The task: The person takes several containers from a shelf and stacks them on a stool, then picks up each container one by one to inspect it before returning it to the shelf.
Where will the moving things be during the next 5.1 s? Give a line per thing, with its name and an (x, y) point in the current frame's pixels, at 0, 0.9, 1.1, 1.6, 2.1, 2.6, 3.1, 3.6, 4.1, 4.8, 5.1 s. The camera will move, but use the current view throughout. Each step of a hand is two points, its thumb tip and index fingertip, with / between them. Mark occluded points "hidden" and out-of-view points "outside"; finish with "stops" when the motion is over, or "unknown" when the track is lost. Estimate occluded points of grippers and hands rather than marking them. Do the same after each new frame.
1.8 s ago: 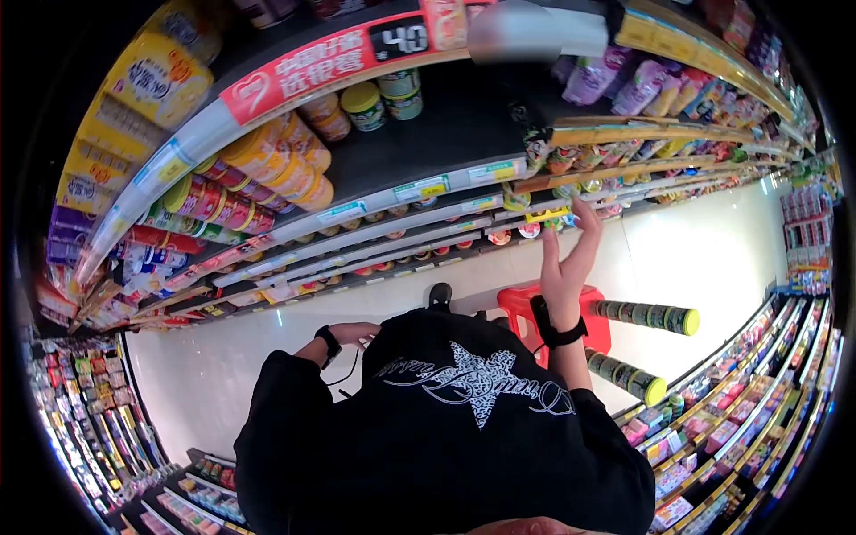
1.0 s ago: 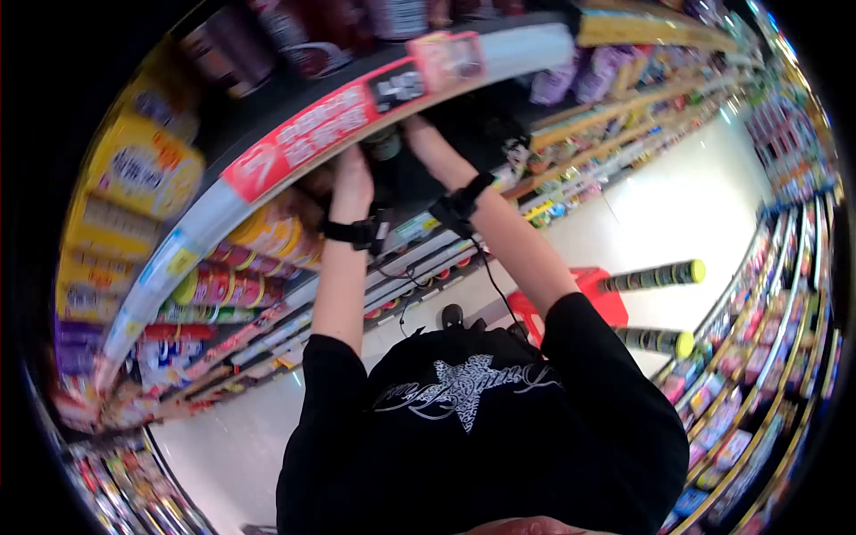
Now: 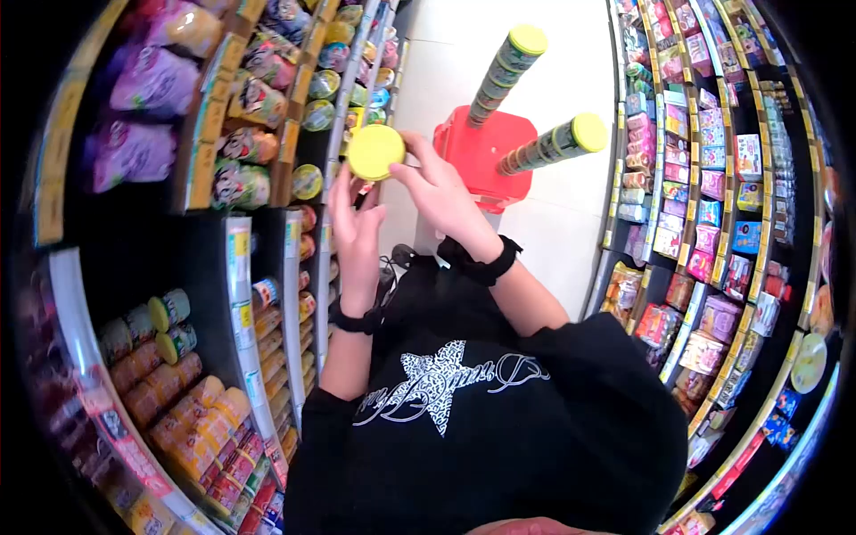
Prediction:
green can with yellow lid: (376, 154) (475, 165) (474, 158) hidden hidden hidden hidden (475, 161) stops
green can with yellow lid: (177, 344) (177, 344) (177, 344) (177, 344) (177, 344) (177, 350) (196, 368) (189, 328) (280, 174) (486, 113) (485, 144)
left hand: (377, 208)/(351, 164) (463, 164)/(459, 157) (444, 158)/(439, 146) (250, 273)/(228, 250) (187, 402)/(171, 397) (170, 374)/(165, 367) (203, 390)/(183, 378) (209, 343)/(178, 335) (297, 222)/(257, 171) (482, 133)/(485, 110) (476, 152)/(481, 140)
right hand: (396, 168)/(399, 138) (483, 165)/(481, 161) (479, 155)/(478, 154) (274, 183)/(258, 184) (161, 367)/(157, 363) (160, 363)/(168, 346) (205, 363)/(181, 352) (215, 333)/(183, 301) (315, 178)/(304, 134) (493, 125)/(488, 103) (494, 162)/(488, 140)

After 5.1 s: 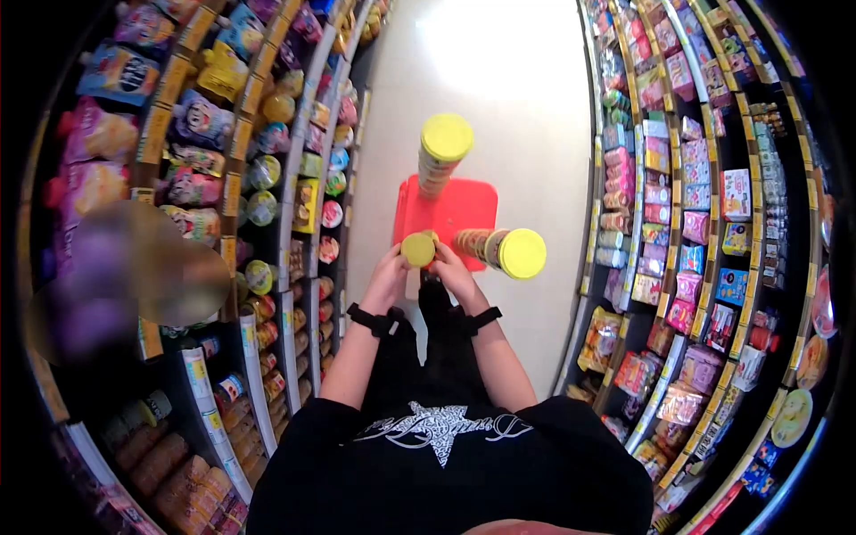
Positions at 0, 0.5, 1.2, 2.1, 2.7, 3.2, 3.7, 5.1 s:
green can with yellow lid: (151, 407) (151, 407) (151, 407) (151, 407) (151, 407) (154, 410) (162, 419) (397, 248)
left hand: (408, 263)/(416, 244) (420, 257)/(428, 239) (417, 251)/(422, 238) (192, 379)/(164, 350) (166, 485)/(156, 454) (154, 440)/(154, 428) (165, 452)/(157, 430) (363, 276)/(384, 247)
right hand: (431, 266)/(426, 238) (437, 262)/(440, 241) (432, 258)/(437, 239) (174, 349)/(169, 335) (133, 441)/(138, 416) (136, 423)/(141, 402) (148, 431)/(152, 408) (411, 249)/(411, 231)

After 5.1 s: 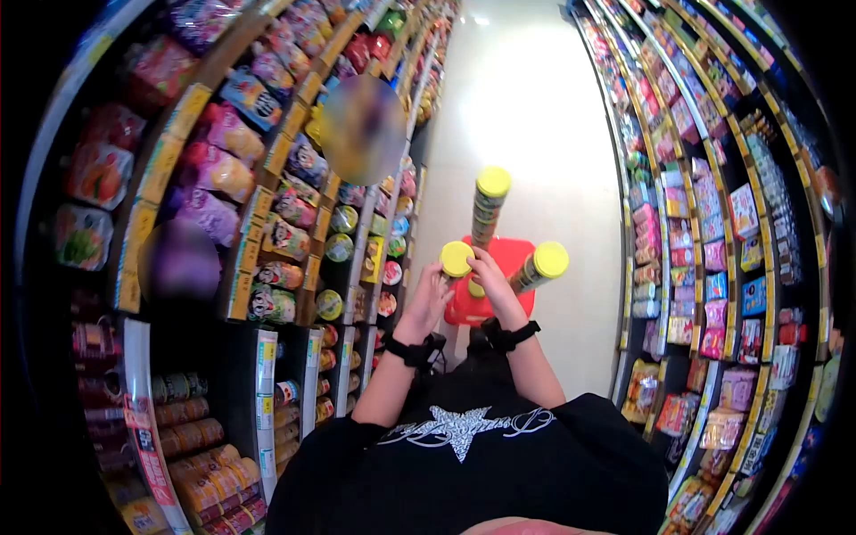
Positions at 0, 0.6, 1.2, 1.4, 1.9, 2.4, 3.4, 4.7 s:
green can with yellow lid: (457, 261) (478, 286) stops
green can with yellow lid: (160, 389) (160, 389) (160, 389) (160, 389) (160, 389) (160, 389) hidden (298, 340)
left hand: (436, 262)/(449, 255) (473, 286)/(475, 276) (473, 281)/(471, 274) (465, 281)/(461, 279) (382, 286)/(378, 277) (260, 368)/(252, 344) (161, 408)/(157, 397) (305, 347)/(292, 318)
right hand: (469, 258)/(468, 251) (488, 298)/(487, 280) (488, 292)/(490, 275) (484, 288)/(487, 280) (405, 297)/(406, 283) (295, 364)/(292, 364) (164, 384)/(145, 380) (323, 334)/(322, 306)

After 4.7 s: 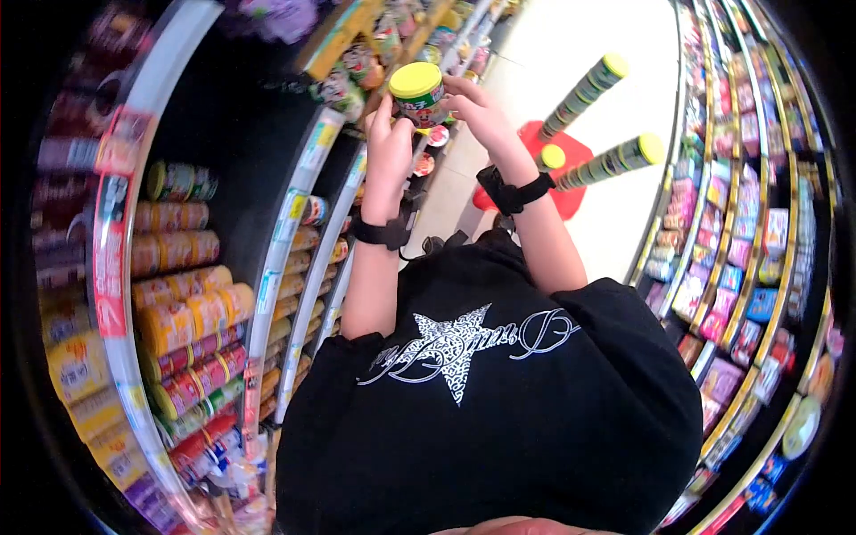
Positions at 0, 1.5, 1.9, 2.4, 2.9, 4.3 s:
green can with yellow lid: (417, 94) (563, 148) stops
green can with yellow lid: (167, 181) (167, 181) (167, 181) (167, 181) (183, 191) (217, 166)
green can with yellow lid: (201, 183) (201, 183) (201, 183) (201, 183) (200, 187) (249, 179)
left hand: (402, 121)/(394, 87) (549, 149)/(553, 148) (548, 104)/(543, 97) (376, 77)/(364, 57) (177, 217)/(162, 209) (206, 206)/(203, 189)
right hand: (446, 101)/(443, 81) (567, 157)/(566, 150) (552, 110)/(548, 103) (402, 63)/(381, 86) (189, 151)/(203, 161) (193, 158)/(217, 158)

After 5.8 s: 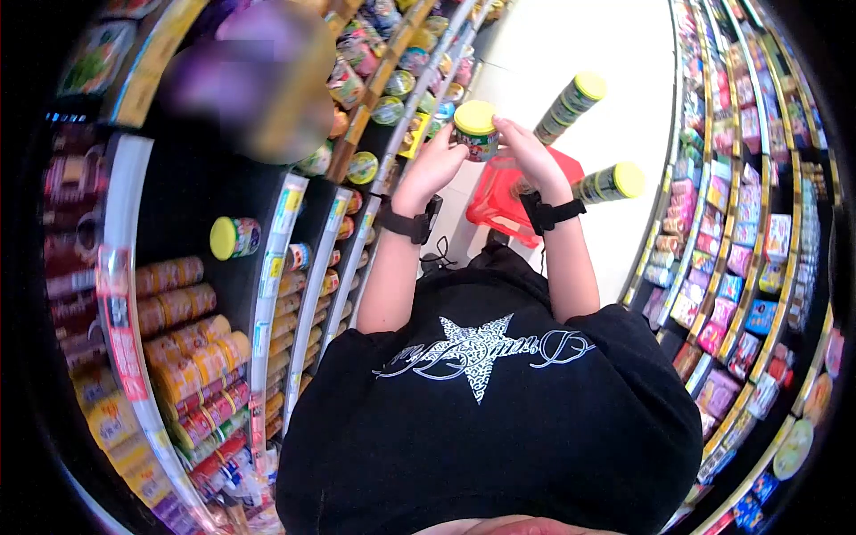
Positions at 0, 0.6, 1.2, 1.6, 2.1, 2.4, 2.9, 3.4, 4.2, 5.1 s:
green can with yellow lid: (475, 130) (543, 166) (550, 176) stops
green can with yellow lid: (235, 238) (235, 238) (235, 238) (235, 238) (235, 238) (235, 238) (235, 238) (230, 232) (380, 97) (559, 153)
left hand: (468, 146)/(471, 122) (535, 166)/(539, 167) (542, 171)/(543, 169) (541, 171)/(546, 164) (476, 140)/(476, 125) (334, 162)/(324, 140) (227, 273)/(210, 267) (239, 261)/(209, 246) (369, 156)/(333, 102) (569, 157)/(559, 142)
right hand: (497, 117)/(487, 127) (554, 162)/(549, 156) (555, 180)/(549, 170) (554, 179)/(549, 170) (498, 132)/(504, 118) (370, 161)/(365, 149) (231, 233)/(231, 216) (223, 226)/(224, 216) (412, 111)/(404, 71) (567, 166)/(581, 150)

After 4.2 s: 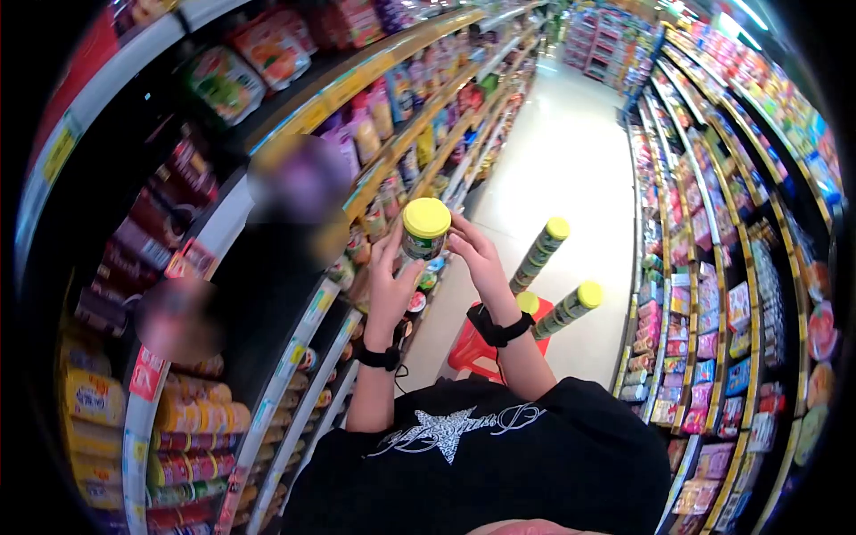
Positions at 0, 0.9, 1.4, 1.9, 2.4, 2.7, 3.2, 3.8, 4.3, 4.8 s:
green can with yellow lid: (425, 227) (534, 284) (528, 303) (529, 300) (530, 294) (530, 294) (528, 296) (483, 254) (323, 279) (273, 288)
left hand: (418, 263)/(400, 223) (542, 284)/(535, 275) (535, 298)/(526, 291) (536, 291)/(533, 292) (537, 282)/(534, 286) (534, 283)/(532, 288) (523, 290)/(516, 291) (473, 250)/(463, 242) (307, 291)/(300, 288) (272, 313)/(256, 302)
right hand: (453, 235)/(447, 211) (541, 291)/(552, 280) (531, 304)/(539, 296) (536, 295)/(537, 291) (537, 288)/(536, 288) (537, 290)/(536, 290) (539, 291)/(540, 299) (489, 259)/(497, 246) (339, 301)/(326, 258) (286, 304)/(277, 274)

